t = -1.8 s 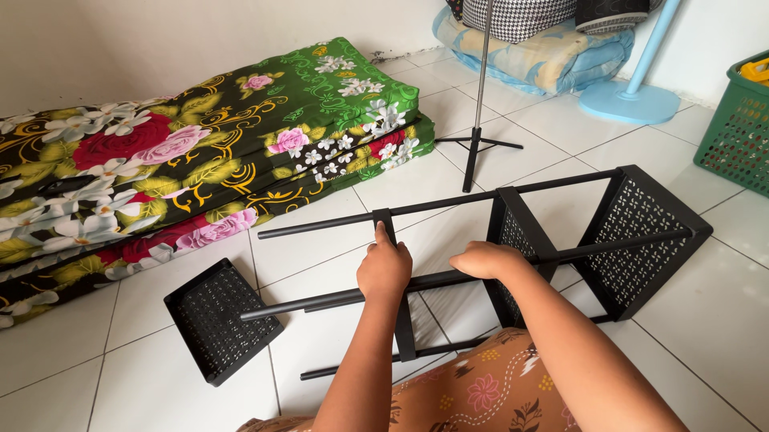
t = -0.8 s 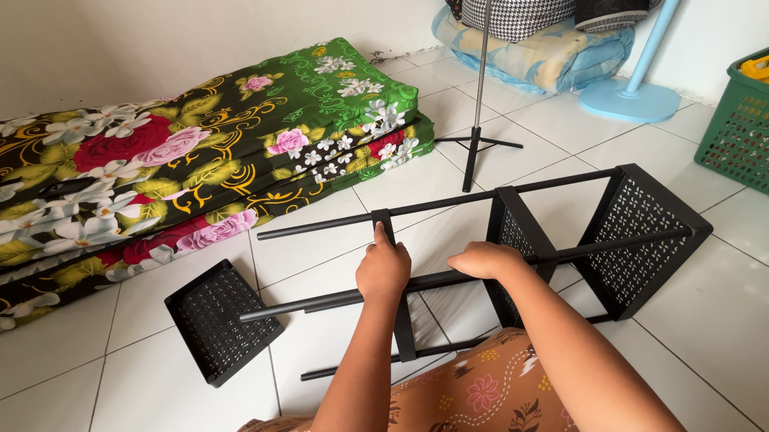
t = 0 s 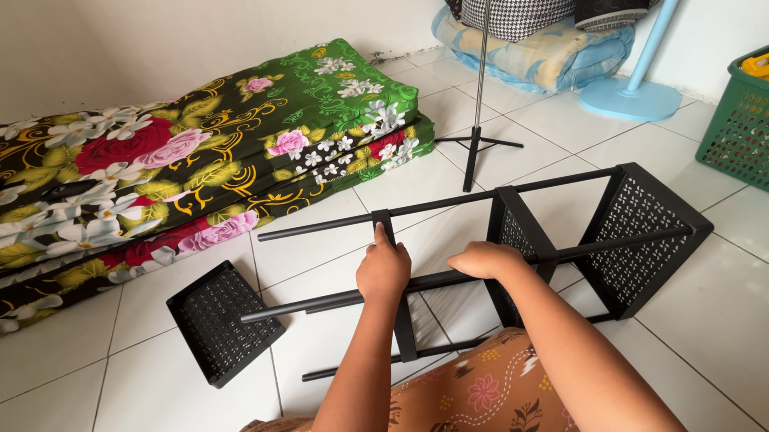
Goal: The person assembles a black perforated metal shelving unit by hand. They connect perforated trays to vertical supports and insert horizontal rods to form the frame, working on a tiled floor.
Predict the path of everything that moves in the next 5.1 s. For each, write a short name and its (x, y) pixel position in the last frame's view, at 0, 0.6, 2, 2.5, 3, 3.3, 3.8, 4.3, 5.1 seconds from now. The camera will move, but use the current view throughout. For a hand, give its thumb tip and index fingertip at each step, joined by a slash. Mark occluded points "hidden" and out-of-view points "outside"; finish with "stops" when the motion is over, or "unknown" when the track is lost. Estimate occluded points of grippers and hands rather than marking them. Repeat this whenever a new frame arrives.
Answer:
black shelving unit frame: (517, 250) (516, 249) (517, 251) (511, 256) (493, 273) (461, 269) (451, 274) (446, 276) (497, 284)
black perforated tray: (225, 323) (225, 323) (225, 323) (225, 323) (225, 323) (225, 323) (225, 323) (230, 336) (299, 303)
left hand: (398, 246)/(376, 227) (398, 247)/(378, 228) (402, 262)/(377, 229) (388, 252)/(375, 236) (219, 302)/(221, 292) (244, 385)/(232, 381) (221, 405)/(213, 372) (241, 389)/(245, 382) (282, 299)/(286, 295)
right hand: (454, 264)/(471, 269) (453, 263)/(471, 265) (453, 264)/(472, 267) (435, 250)/(436, 235) (299, 306)/(306, 296) (299, 305)/(322, 313) (304, 306)/(329, 314) (305, 308)/(329, 314) (343, 325)/(375, 320)

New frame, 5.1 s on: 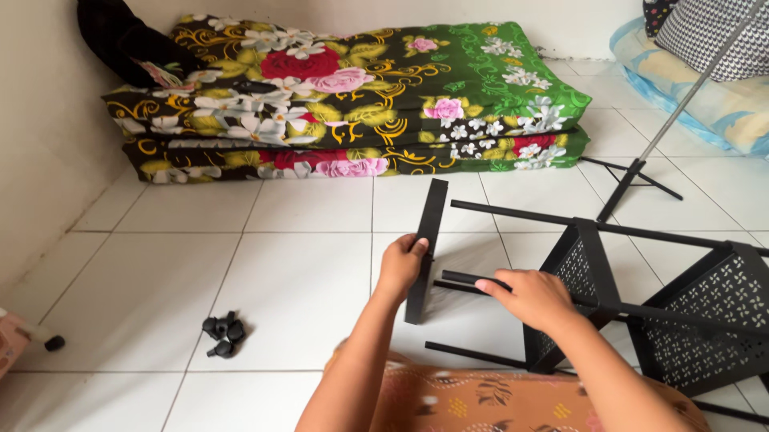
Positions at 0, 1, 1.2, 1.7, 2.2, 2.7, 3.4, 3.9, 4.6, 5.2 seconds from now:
black shelving unit frame: (667, 312) (703, 315) stops
black perforated tray: (427, 251) (449, 268) stops
left hand: (424, 240)/(423, 238) (453, 256)/(451, 253) (452, 257)/(453, 253) (455, 257)/(455, 253) (457, 259)/(459, 264) (458, 257)/(457, 263) (456, 257)/(458, 266) stops
right hand: (479, 284)/(503, 293) (462, 286)/(468, 272) (463, 284)/(466, 273) (465, 280)/(468, 268) stops

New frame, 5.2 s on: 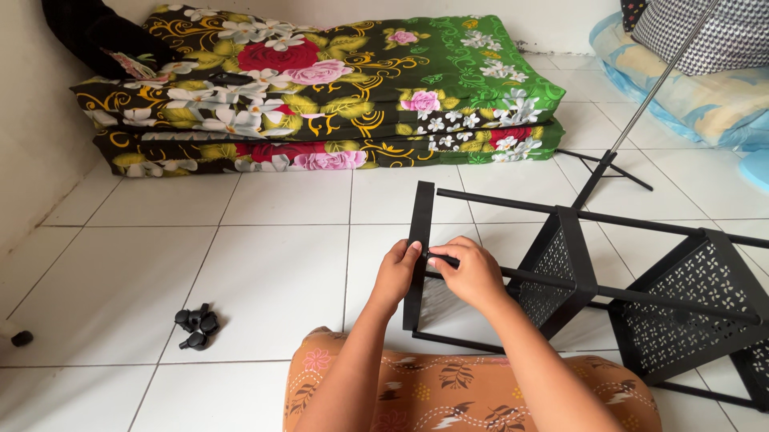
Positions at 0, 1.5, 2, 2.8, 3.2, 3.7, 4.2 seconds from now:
black shelving unit frame: (649, 294) (639, 311) (632, 292) stops
black perforated tray: (418, 256) (393, 282) hidden hidden hidden hidden hidden
left hand: (417, 243)/(423, 253) (404, 233)/(378, 220) (408, 200)/(396, 198) (408, 192)/(400, 200) (410, 195)/(402, 203) (415, 206)/(401, 204) (422, 197)/(409, 203)
right hand: (431, 261)/(432, 252) (408, 288)/(412, 284) (421, 213)/(417, 201) (425, 207)/(420, 201) (426, 207)/(421, 200) (430, 210)/(421, 203) (428, 217)/(427, 200)

